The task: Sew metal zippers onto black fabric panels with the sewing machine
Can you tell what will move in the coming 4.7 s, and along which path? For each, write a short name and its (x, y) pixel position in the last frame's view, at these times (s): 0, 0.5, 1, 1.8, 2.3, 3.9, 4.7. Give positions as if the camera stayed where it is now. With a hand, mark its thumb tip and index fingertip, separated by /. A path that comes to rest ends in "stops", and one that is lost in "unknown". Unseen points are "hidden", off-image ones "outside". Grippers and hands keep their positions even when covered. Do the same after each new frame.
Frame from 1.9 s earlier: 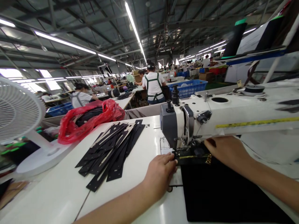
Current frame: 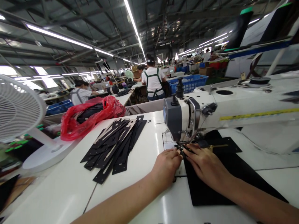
black fabric panel with gold zipper: (222, 174) (224, 174) (221, 171) (220, 168) (222, 168) outside (206, 216)
left hand: (182, 160)/(185, 159) (181, 161)/(185, 160) (182, 158)/(185, 160) (180, 157)/(183, 159) (180, 156)/(182, 160) outside (177, 187)/(169, 160)
right hand: (190, 155)/(183, 151) (191, 156)/(184, 153) (190, 154)/(182, 152) (190, 151)/(182, 149) (190, 151)/(181, 149) outside (224, 171)/(228, 152)

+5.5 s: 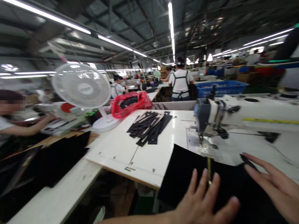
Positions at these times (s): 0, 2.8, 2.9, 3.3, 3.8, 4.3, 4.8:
black fabric panel with gold zipper: hidden (248, 183) (240, 187) (238, 196) (230, 192) (258, 202) (244, 184)
left hand: outside/(231, 193) (179, 162)/(182, 148) (178, 162)/(181, 148) (215, 174)/(214, 170) (218, 180)/(216, 174) (238, 165)/(237, 165) (214, 172)/(210, 175)
right hand: (251, 168)/(247, 159) (273, 220)/(245, 202) outside/(240, 209) unknown

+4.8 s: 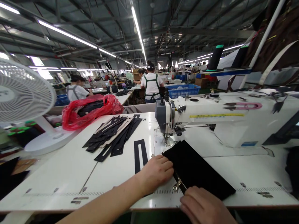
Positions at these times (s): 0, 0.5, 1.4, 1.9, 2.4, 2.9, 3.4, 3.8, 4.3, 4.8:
black fabric panel with gold zipper: (194, 173) (194, 168) (190, 166) (189, 165) (188, 165) (191, 167) (191, 163) (192, 160) (192, 162) (193, 163)
black slotted zipper frame strip: (141, 163) (141, 163) (141, 163) (141, 163) (142, 179) (142, 175) (172, 164) stops
left hand: (173, 169)/(171, 172) (175, 163)/(177, 160) (183, 184)/(174, 151) (178, 188)/(169, 145) (134, 198)/(147, 177) (142, 160)/(150, 155) (168, 154)/(172, 152) (168, 156)/(171, 152) (164, 158)/(171, 150) (167, 156)/(170, 154)
right hand: (194, 188)/(188, 192) (195, 151)/(198, 149) (198, 154)/(197, 148) (178, 160)/(174, 146) (178, 158)/(171, 148) (178, 162)/(171, 150) (181, 163)/(171, 149) (177, 163)/(168, 148) (174, 162)/(168, 149) (178, 161)/(172, 150)

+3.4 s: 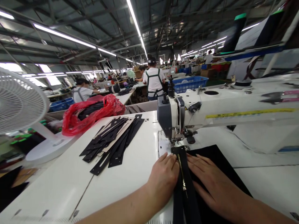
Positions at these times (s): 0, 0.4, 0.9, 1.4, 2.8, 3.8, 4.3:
black fabric panel with gold zipper: (210, 180) (211, 176) (211, 178) (211, 179) (199, 157) (201, 161) (203, 165)
black slotted zipper frame strip: (184, 184) (184, 180) (183, 179) (183, 181) (179, 162) (180, 165) (181, 170)
left hand: (177, 166)/(181, 163) (177, 170)/(180, 163) (172, 171)/(180, 160) (175, 169)/(179, 164) (177, 154)/(179, 152) (178, 156)/(180, 152) (176, 157)/(178, 153)
right hand: (195, 179)/(180, 160) (189, 178)/(177, 159) (185, 179)/(176, 160) (191, 176)/(181, 160) (191, 162)/(178, 149) (191, 164)/(180, 149) (189, 162)/(180, 150)

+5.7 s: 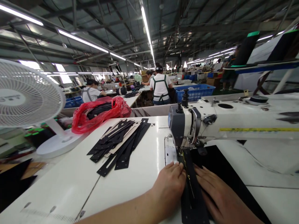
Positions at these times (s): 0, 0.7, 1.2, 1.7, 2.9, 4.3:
black fabric panel with gold zipper: (217, 180) (215, 173) (213, 172) (212, 168) (211, 170) (211, 157)
black slotted zipper frame strip: (190, 185) (189, 180) (190, 179) (188, 174) (190, 170) (186, 159)
left hand: (184, 176)/(189, 171) (187, 175)/(189, 170) (185, 172)/(188, 170) (183, 168)/(187, 165) (183, 169)/(187, 166) (180, 165)/(183, 163)
right hand: (202, 188)/(189, 174) (201, 188)/(185, 167) (201, 184)/(186, 165) (197, 175)/(184, 160) (190, 150)/(191, 157) (197, 164)/(184, 162)

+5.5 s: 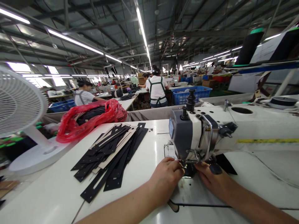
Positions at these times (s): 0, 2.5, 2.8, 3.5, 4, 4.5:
black fabric panel with gold zipper: (215, 164) (238, 205) (236, 215) (235, 212) (233, 213) (232, 208)
black slotted zipper frame strip: (189, 169) (212, 173) (214, 172) (222, 169) (224, 168) (221, 165)
left hand: (183, 175)/(185, 175) outside/(253, 215) (185, 186)/(188, 180) (185, 179)/(188, 178) (185, 178)/(188, 177) (182, 173)/(187, 175)

